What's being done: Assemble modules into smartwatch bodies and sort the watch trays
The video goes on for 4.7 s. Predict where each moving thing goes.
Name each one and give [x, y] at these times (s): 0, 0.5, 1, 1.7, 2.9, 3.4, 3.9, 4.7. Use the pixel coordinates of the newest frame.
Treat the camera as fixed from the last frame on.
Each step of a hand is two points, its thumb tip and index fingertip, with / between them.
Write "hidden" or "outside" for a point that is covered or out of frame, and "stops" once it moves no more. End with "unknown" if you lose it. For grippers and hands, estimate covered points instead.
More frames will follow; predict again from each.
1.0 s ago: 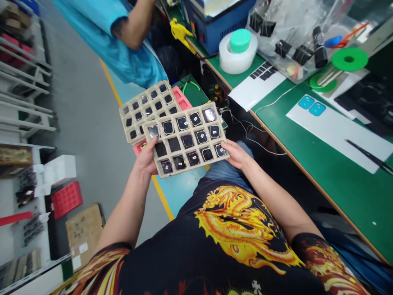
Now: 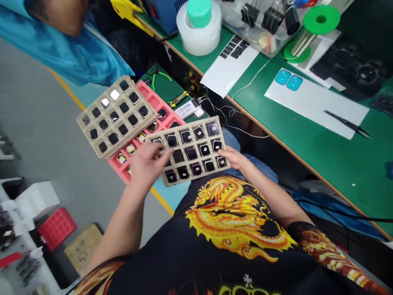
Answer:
beige tray of watch bodies: [189, 152] [190, 153] [191, 154] [193, 156] [194, 137] [114, 120] stops
purple watch body with black screen: [191, 153] [192, 155] [174, 160] [166, 164] [77, 133] stops
left hand: [172, 151]/[166, 150] [192, 162]/[194, 161] [178, 163]/[175, 161] [161, 162]/[154, 172] [161, 136]/[169, 139] unknown
right hand: [218, 153]/[215, 151] [217, 154]/[214, 151] [217, 153]/[214, 151] [220, 153]/[218, 152] [222, 140]/[221, 137] [152, 106]/[149, 107] [141, 103]/[132, 94] [143, 98]/[141, 98]

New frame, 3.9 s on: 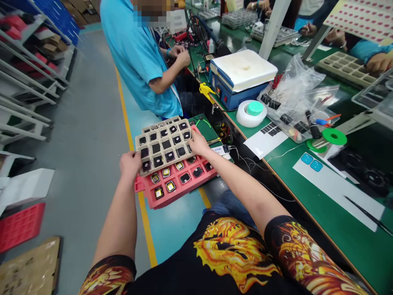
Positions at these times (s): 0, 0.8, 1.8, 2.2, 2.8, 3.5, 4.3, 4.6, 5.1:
pale green watch body: hidden hidden hidden hidden hidden [184, 174] [334, 214] [333, 217] [348, 225]
purple watch body: hidden hidden hidden hidden [200, 153] [213, 148] [347, 230] [348, 232] [350, 234]
left hand: [139, 154]/[140, 156] [138, 153]/[140, 154] [138, 153]/[139, 157] [160, 156]/[156, 160] [193, 161]/[185, 164] [193, 162]/[189, 166] [333, 211]/[311, 207] [334, 216]/[316, 207] [348, 221]/[323, 216]
right hand: [191, 141]/[186, 133] [193, 138]/[190, 136] [197, 139]/[195, 139] [204, 153]/[203, 153] [199, 157]/[203, 147] [210, 151]/[210, 149] [342, 237]/[345, 227] [335, 232]/[353, 218] [333, 223]/[340, 216]

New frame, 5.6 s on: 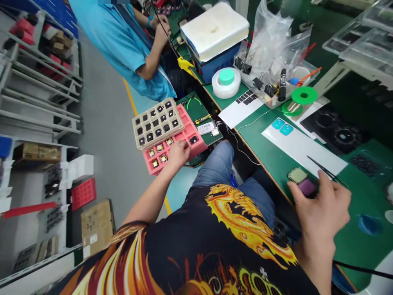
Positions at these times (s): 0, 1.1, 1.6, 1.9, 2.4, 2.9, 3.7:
purple watch body: [184, 146] [179, 127] [280, 168] [279, 167] [288, 168] stops
purple watch body: [193, 140] [193, 145] [325, 213] [321, 208] [320, 202] stops
cream watch body: hidden hidden hidden hidden hidden [164, 156] [189, 155]
left hand: [191, 147]/[191, 146] [178, 129]/[183, 128] [273, 170]/[282, 171] [275, 172]/[283, 168] [232, 144]/[233, 140] [168, 156]/[169, 154] [188, 155]/[188, 152]
right hand: [294, 180]/[318, 169] [190, 145]/[195, 144] [322, 217]/[324, 212] [316, 211]/[318, 204] [302, 208]/[314, 201] [181, 153]/[179, 151] [188, 173]/[191, 174]

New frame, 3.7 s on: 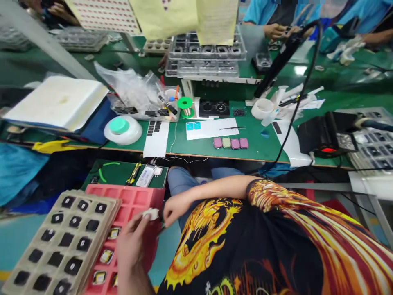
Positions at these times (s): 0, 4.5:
cream watch body: [151, 214] [208, 142]
left hand: [149, 215]/[148, 212] outside/[45, 284]
right hand: [167, 229]/[171, 225] [91, 198]/[87, 196]

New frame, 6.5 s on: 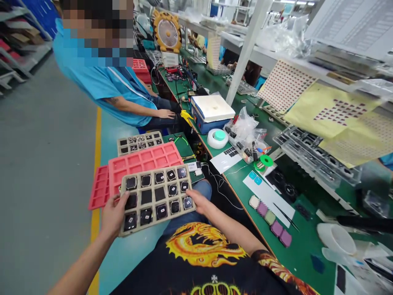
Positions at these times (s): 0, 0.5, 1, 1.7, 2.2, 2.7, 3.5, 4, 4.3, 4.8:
beige tray of watch bodies: [158, 195] [158, 195] [158, 195] [158, 196] [160, 194] [236, 203] [273, 218] [278, 219] stops
pink compartment tray: [146, 166] [146, 166] [146, 166] [146, 166] [146, 166] [146, 166] [146, 166] [146, 166] [146, 166] [148, 174]
left hand: [130, 192]/[126, 196] [130, 191]/[127, 197] [130, 191]/[127, 195] [130, 192]/[126, 196] [129, 186]/[126, 183] unknown
right hand: [183, 190]/[182, 194] [183, 190]/[181, 193] [182, 192]/[182, 193] [183, 194]/[181, 195] [193, 199]/[188, 195] [273, 227]/[261, 218] [314, 252]/[306, 246] [328, 259]/[332, 254] [251, 231]/[246, 221] [181, 179]/[183, 174]

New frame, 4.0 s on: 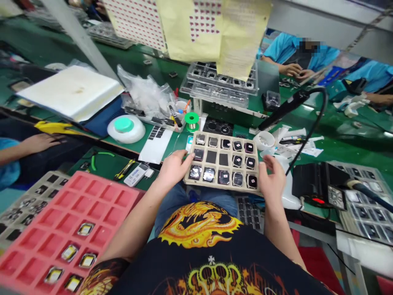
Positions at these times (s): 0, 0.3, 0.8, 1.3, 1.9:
pink compartment tray: [71, 234] [71, 234] [76, 227] [56, 231] outside
left hand: [194, 155]/[191, 158] [138, 180]/[146, 184] [36, 284]/[49, 291] unknown
right hand: [261, 163]/[263, 156] [192, 203]/[182, 200] [123, 198]/[123, 191] [99, 196]/[103, 193] [86, 175]/[80, 172]

